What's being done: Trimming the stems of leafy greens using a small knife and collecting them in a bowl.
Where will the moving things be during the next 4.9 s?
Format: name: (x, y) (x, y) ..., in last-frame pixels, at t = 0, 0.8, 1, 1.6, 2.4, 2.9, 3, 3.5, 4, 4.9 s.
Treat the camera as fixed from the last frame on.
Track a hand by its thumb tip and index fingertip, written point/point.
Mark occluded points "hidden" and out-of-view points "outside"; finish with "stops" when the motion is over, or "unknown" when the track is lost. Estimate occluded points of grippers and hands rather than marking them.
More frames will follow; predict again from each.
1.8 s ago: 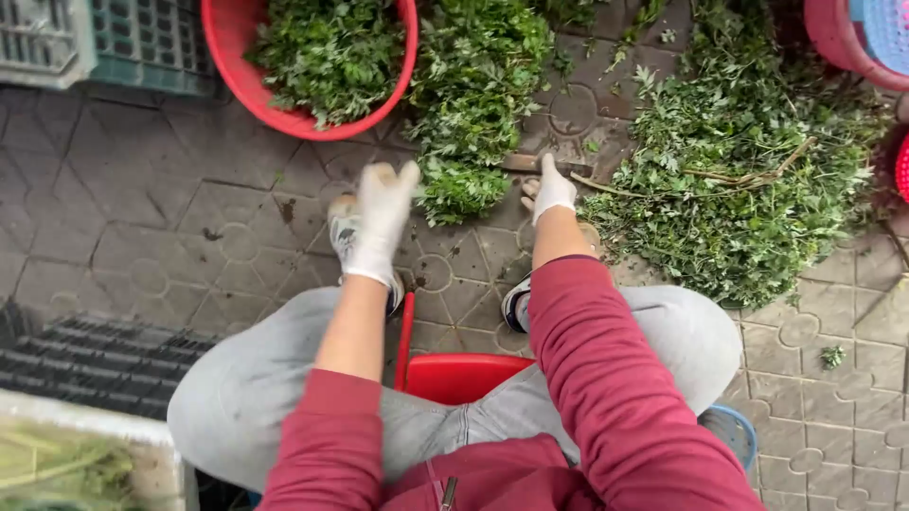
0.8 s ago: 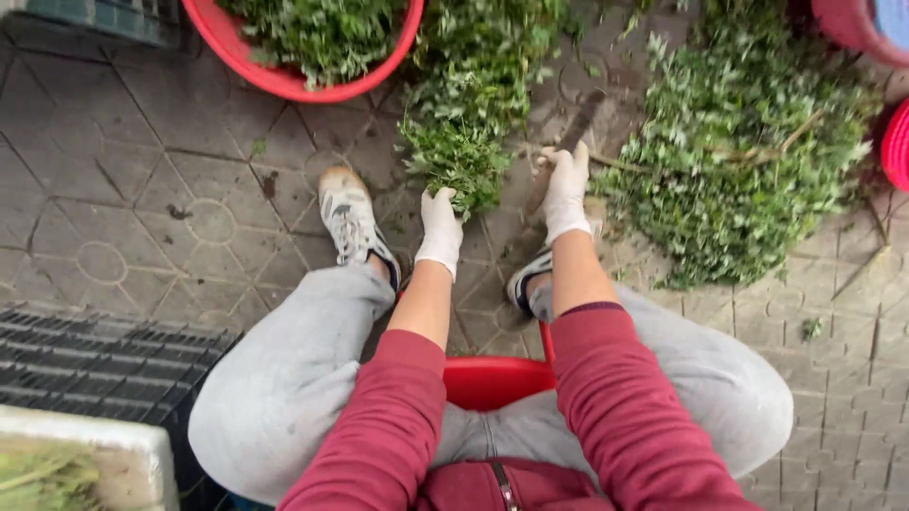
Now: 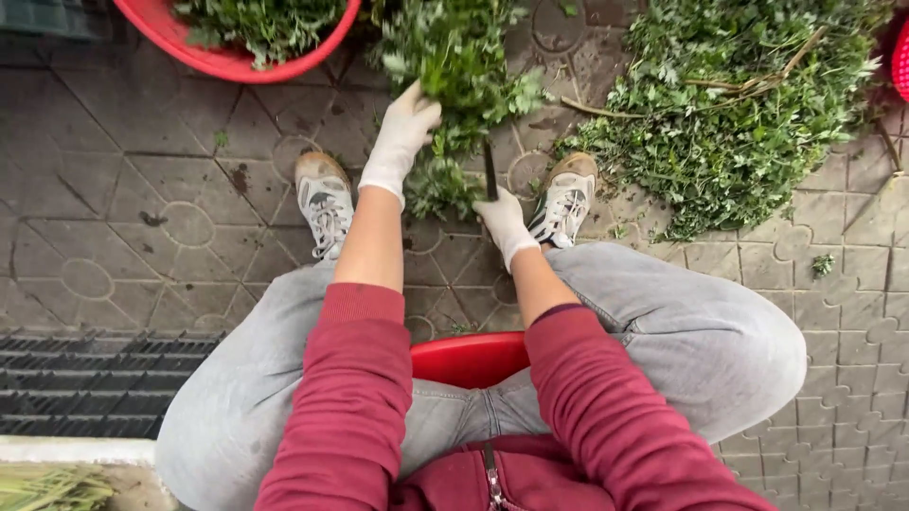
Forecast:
small dark knife: (490, 177) (535, 162) (529, 162) (520, 206) (489, 240) (490, 261) (490, 268) (506, 227) (516, 199) (516, 247)
bunch of leafy greens: (457, 74) (439, 102) stops
leafy green sprig: hidden (417, 177) (419, 177) (434, 209) (454, 186) (459, 187) (461, 181) hidden hidden hidden
left hand: (439, 103)/(425, 77) (418, 194)/(416, 193) (431, 184)/(430, 183) (418, 224)/(410, 207) (459, 201)/(452, 181) (457, 196)/(459, 185) (460, 190)/(460, 189) unknown
right hand: (477, 205)/(476, 184) (520, 157)/(520, 154) (519, 166)/(522, 127) (482, 193)/(486, 192) (473, 195)/(458, 162) (465, 204)/(463, 174) (473, 197)/(466, 170) (524, 187)/(522, 175) (485, 182)/(490, 183) (531, 166)/(519, 157)

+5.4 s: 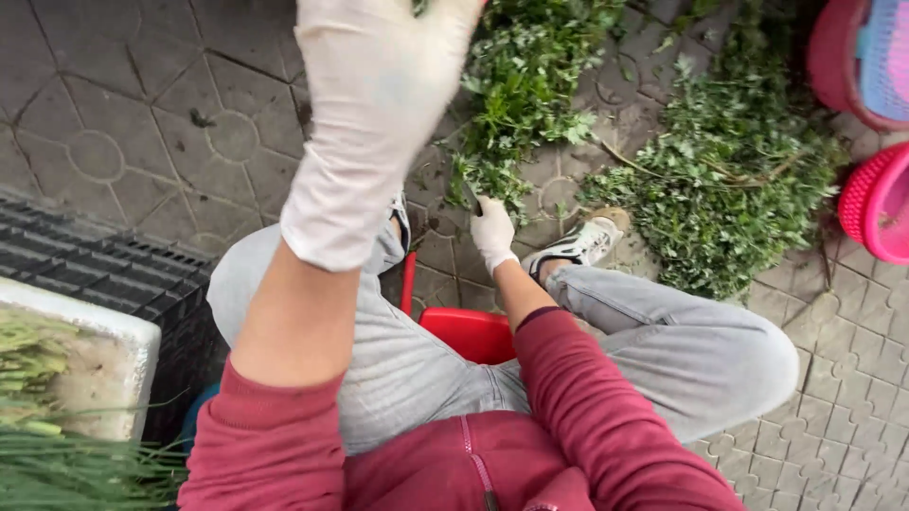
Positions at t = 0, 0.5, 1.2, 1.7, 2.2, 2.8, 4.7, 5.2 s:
small dark knife: (474, 202) (512, 199) (632, 224) (588, 223) (555, 203) (525, 185) (545, 184) (569, 204)
leafy green sprig: hidden (486, 183) (594, 175) (601, 161) hidden hidden hidden hidden
right hand: (478, 213)/(474, 201) (491, 195)/(493, 195) (624, 190)/(602, 177) (641, 153)/(621, 142) (543, 184)/(540, 172) (502, 163)/(512, 167) (535, 184)/(538, 179) (550, 171)/(555, 173)

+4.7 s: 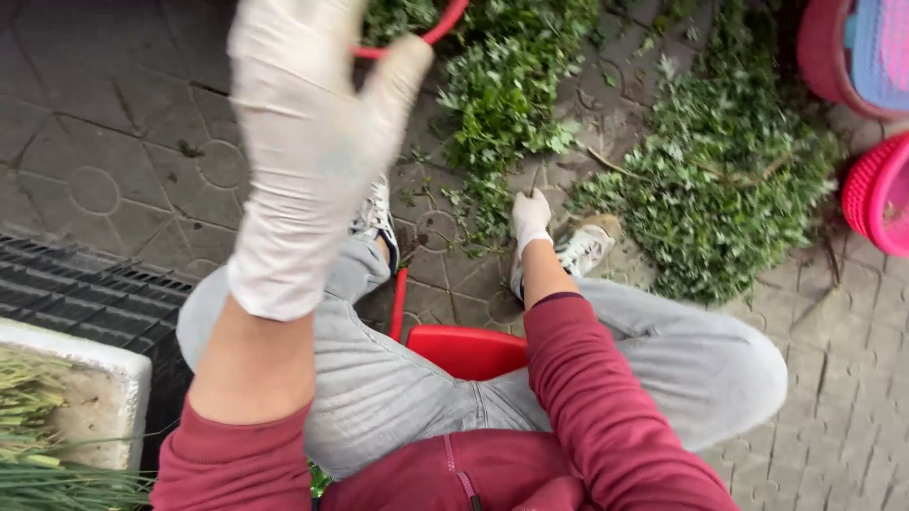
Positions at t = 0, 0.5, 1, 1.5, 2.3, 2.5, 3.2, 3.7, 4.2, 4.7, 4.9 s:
small dark knife: (533, 192) (549, 214) (596, 225) (546, 256) (556, 235) (550, 198) (503, 211) (580, 255) (585, 234) (521, 227) (512, 210)
leafy green sprig: hidden (514, 188) (561, 176) (546, 163) hidden hidden hidden hidden hidden hidden hidden
leafy green sprig: hidden hidden hidden hidden hidden hidden (481, 195) (544, 225) (506, 124) hidden hidden
right hand: (522, 193)/(526, 187) (528, 183)/(534, 184) (566, 189)/(575, 193) (557, 187)/(554, 155) (619, 174)/(593, 181) (529, 189)/(531, 181) (484, 200)/(486, 200) (547, 246)/(551, 236) (633, 179)/(587, 171) (521, 189)/(521, 193) (503, 185)/(502, 196)

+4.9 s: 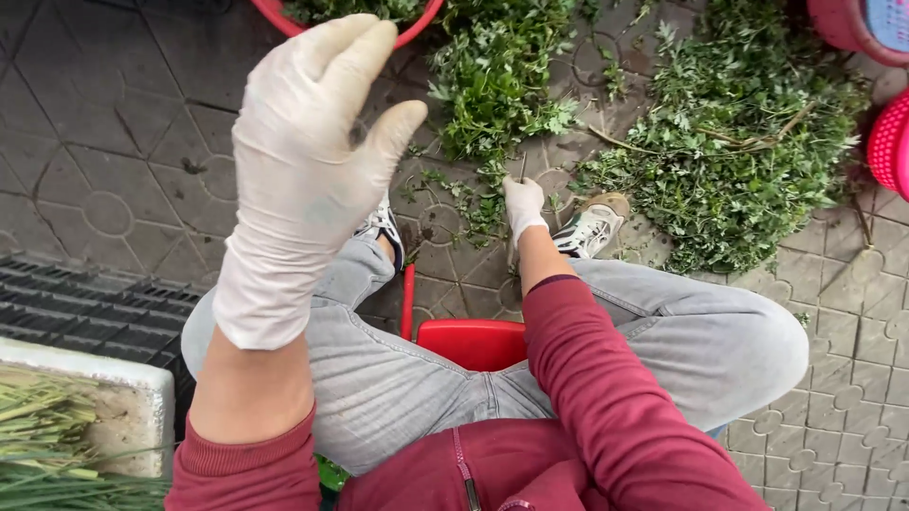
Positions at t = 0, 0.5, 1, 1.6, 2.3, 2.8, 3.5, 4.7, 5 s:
small dark knife: (518, 199) (569, 198) (587, 214) (538, 231) (542, 237) (541, 210) (566, 182) (583, 197) (570, 187)
leafy green sprig: (493, 182) (538, 141) (564, 159) (525, 163) (537, 169) hidden hidden hidden hidden
left hand: (423, 98)/(385, 22) (528, 171)/(511, 149) (543, 171)/(544, 162) (510, 161)/(506, 151) (518, 179)/(518, 175) outside (486, 90)/(459, 106) (471, 96)/(462, 136) (347, 6)/outside
right hand: (507, 174)/(507, 185) (544, 153)/(552, 149) (571, 167)/(573, 168) (543, 168)/(534, 143) (569, 155)/(557, 144) (554, 158)/(551, 150) (545, 136)/(546, 150) (660, 136)/(628, 139) (569, 128)/(567, 117)

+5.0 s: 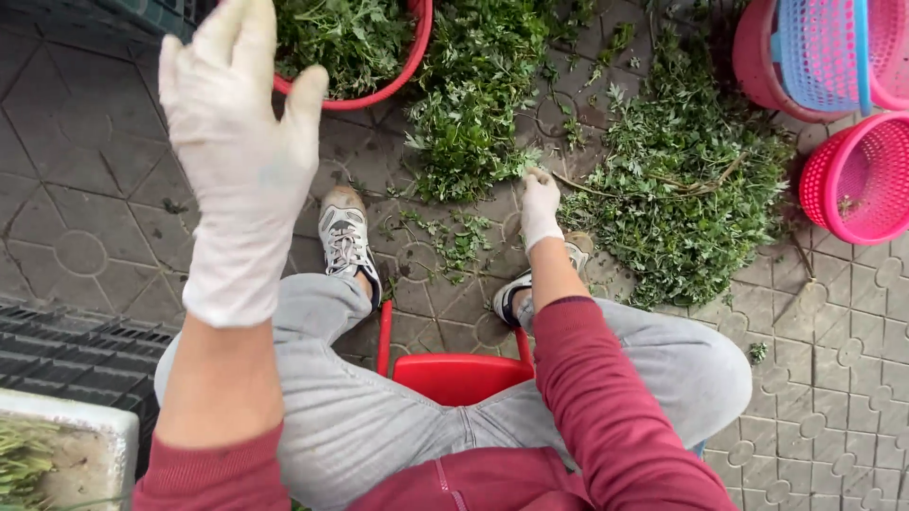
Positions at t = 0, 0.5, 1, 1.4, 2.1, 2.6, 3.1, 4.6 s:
small dark knife: (534, 227) (515, 213) (485, 210) (462, 208) (535, 259) (511, 289) (529, 254) hidden
leafy green sprig: hidden hidden hidden hidden (490, 211) (486, 210) (501, 231) hidden
left hand: (326, 71)/(267, 0) (411, 129)/(391, 94) (413, 166)/(395, 115) (396, 151)/(398, 62) (489, 223)/(476, 198) (488, 217)/(486, 199) (491, 247)/(485, 232) (435, 194)/(414, 127)
right hand: (532, 174)/(529, 165) (494, 189)/(505, 187) (495, 226)/(493, 224) (454, 214)/(457, 216) (504, 222)/(511, 214) (512, 217)/(506, 191) (609, 188)/(582, 186) (492, 209)/(498, 202)

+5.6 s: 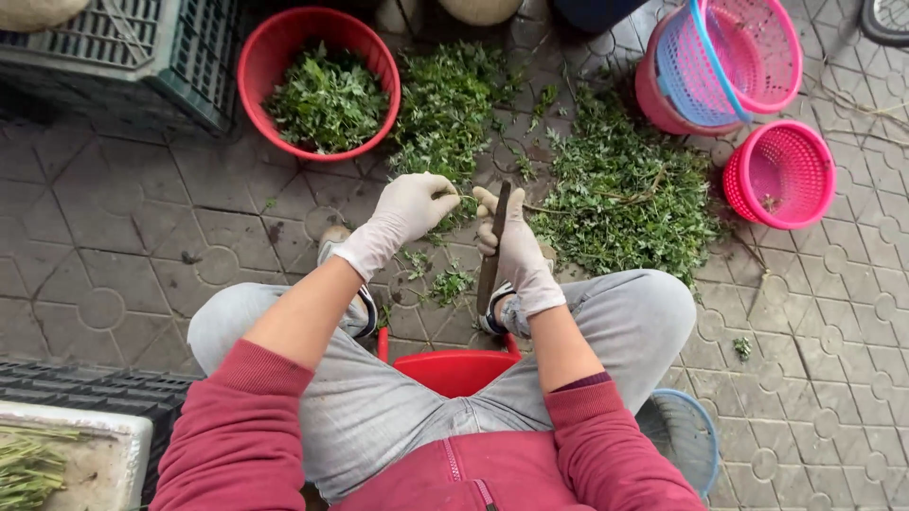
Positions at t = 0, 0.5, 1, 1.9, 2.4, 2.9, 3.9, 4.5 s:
small dark knife: (493, 248) (482, 250) hidden hidden (500, 218) (516, 210) (484, 259) (476, 269)
leafy green sprig: hidden hidden hidden (480, 216) (474, 201) (478, 177) (449, 213) hidden
left hand: (458, 201)/(454, 197) (446, 187)/(448, 184) (253, 70)/(226, 28) (315, 88)/(312, 88) (264, 42)/(268, 42) (399, 207)/(408, 192) (455, 210)/(456, 204) (295, 80)/(268, 47)
right hand: (507, 189)/(474, 191) (518, 187)/(505, 188) (492, 223)/(496, 216) (482, 222)/(485, 221) (479, 213)/(484, 214) (492, 174)/(494, 165) (469, 202)/(463, 188) (493, 215)/(482, 220)

